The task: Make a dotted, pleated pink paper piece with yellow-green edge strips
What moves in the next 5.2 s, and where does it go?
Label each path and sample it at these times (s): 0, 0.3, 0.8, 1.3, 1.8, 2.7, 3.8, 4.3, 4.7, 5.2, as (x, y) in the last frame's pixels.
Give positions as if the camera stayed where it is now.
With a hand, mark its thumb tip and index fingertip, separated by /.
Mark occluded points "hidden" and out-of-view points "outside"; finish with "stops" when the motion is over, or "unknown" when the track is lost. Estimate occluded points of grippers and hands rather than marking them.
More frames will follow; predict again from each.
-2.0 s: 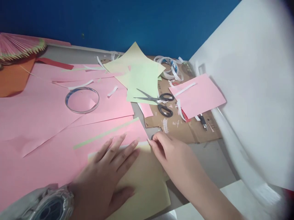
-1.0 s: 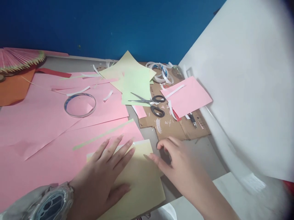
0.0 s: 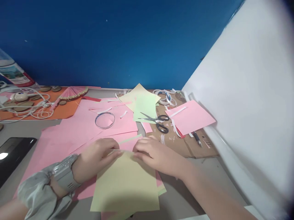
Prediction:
yellow paper square with white-taped edge: (126, 180) (127, 167) (129, 161) (130, 160) (126, 175) (143, 166) (105, 109) (107, 104) (121, 104) (137, 114)
black-handled scissors: (154, 120) (154, 120) (154, 120) (154, 120) (154, 120) (154, 120) (159, 119) (158, 111) (163, 112) (169, 120)
left hand: (123, 150)/(118, 157) (115, 142)/(109, 150) (111, 136)/(110, 146) (109, 138)/(115, 139) (121, 153)/(116, 162) (126, 172)/(122, 172) (89, 122)/(91, 124) (98, 126)/(96, 126) (112, 121)/(111, 123) (124, 136)/(128, 135)
right hand: (134, 152)/(140, 161) (142, 139)/(147, 147) (149, 131)/(151, 137) (151, 129)/(150, 137) (131, 152)/(132, 155) (149, 139)/(144, 143) (167, 121)/(165, 120) (157, 123)/(149, 118) (161, 118)/(157, 114) (148, 127)/(149, 125)

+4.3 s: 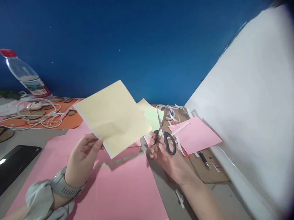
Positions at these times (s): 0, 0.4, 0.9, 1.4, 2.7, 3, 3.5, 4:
yellow paper square with white-taped edge: (113, 118) (126, 119) (141, 129) (144, 127) (137, 135) (134, 136) (133, 138) (130, 143)
black-handled scissors: (162, 128) (167, 130) (174, 139) (180, 149) (171, 147) (167, 147) (166, 143) (164, 143)
left hand: (102, 140)/(100, 139) (116, 136)/(114, 137) (127, 152)/(131, 151) (127, 149)/(127, 160) (116, 146)/(118, 162) (118, 142)/(116, 160) (107, 135)/(108, 149) (108, 134)/(111, 147)
right hand: (160, 141)/(153, 135) (165, 136)/(160, 131) (151, 144)/(152, 141) (154, 145)/(156, 146) (151, 149)/(150, 155) (150, 150)/(148, 156) (148, 149)/(151, 157) (148, 149)/(146, 151)

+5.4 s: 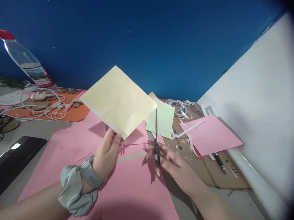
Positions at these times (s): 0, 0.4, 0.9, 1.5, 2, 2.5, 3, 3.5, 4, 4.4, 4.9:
yellow paper square with white-taped edge: (119, 102) (152, 118) (160, 115) (157, 117) (146, 126) (148, 123) (146, 125) (151, 125) (129, 123) (125, 124) (130, 128)
black-handled scissors: (156, 139) (191, 133) (197, 141) (191, 139) (182, 137) (184, 141) (184, 140) (186, 139) (153, 158) (147, 164) (145, 163)
left hand: (121, 131)/(123, 137) (135, 152)/(135, 159) (139, 154)/(140, 167) (141, 153)/(138, 155) (141, 161)/(142, 168) (141, 155)/(139, 162) (139, 152)/(135, 164) (139, 152)/(135, 162) (126, 135)/(125, 146) (125, 137)/(123, 149) (131, 142)/(129, 153)
right hand: (157, 153)/(149, 143) (157, 151)/(161, 147) (160, 148)/(166, 148) (158, 148)/(164, 144) (157, 148)/(159, 139) (154, 150)/(160, 148) (155, 149)/(161, 142) (155, 149)/(161, 145) (173, 175)/(152, 183) (154, 174)/(146, 186) (149, 171)/(144, 186)

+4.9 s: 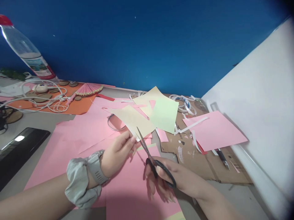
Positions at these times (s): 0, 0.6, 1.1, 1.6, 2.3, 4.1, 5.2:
yellow paper square with white-taped edge: (134, 122) (139, 125) stops
left hand: (136, 136)/(133, 147) (141, 140)/(137, 152) (140, 141)/(137, 152) stops
right hand: (154, 164)/(148, 178) (151, 168)/(153, 182) (152, 167)/(154, 181) (152, 170)/(156, 180) (152, 173)/(156, 183) (152, 171)/(156, 181) (151, 171)/(158, 181)

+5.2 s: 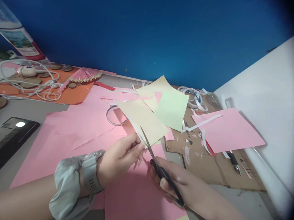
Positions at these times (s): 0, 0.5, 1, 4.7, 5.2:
left hand: (144, 142)/(141, 153) (145, 143)/(143, 153) (142, 140)/(139, 152) (140, 137)/(139, 156) (139, 136)/(138, 155)

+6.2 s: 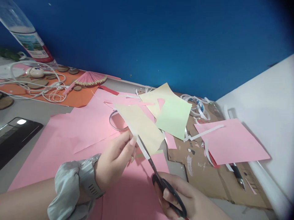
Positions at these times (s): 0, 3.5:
left hand: (135, 137)/(133, 153) (125, 125)/(124, 135)

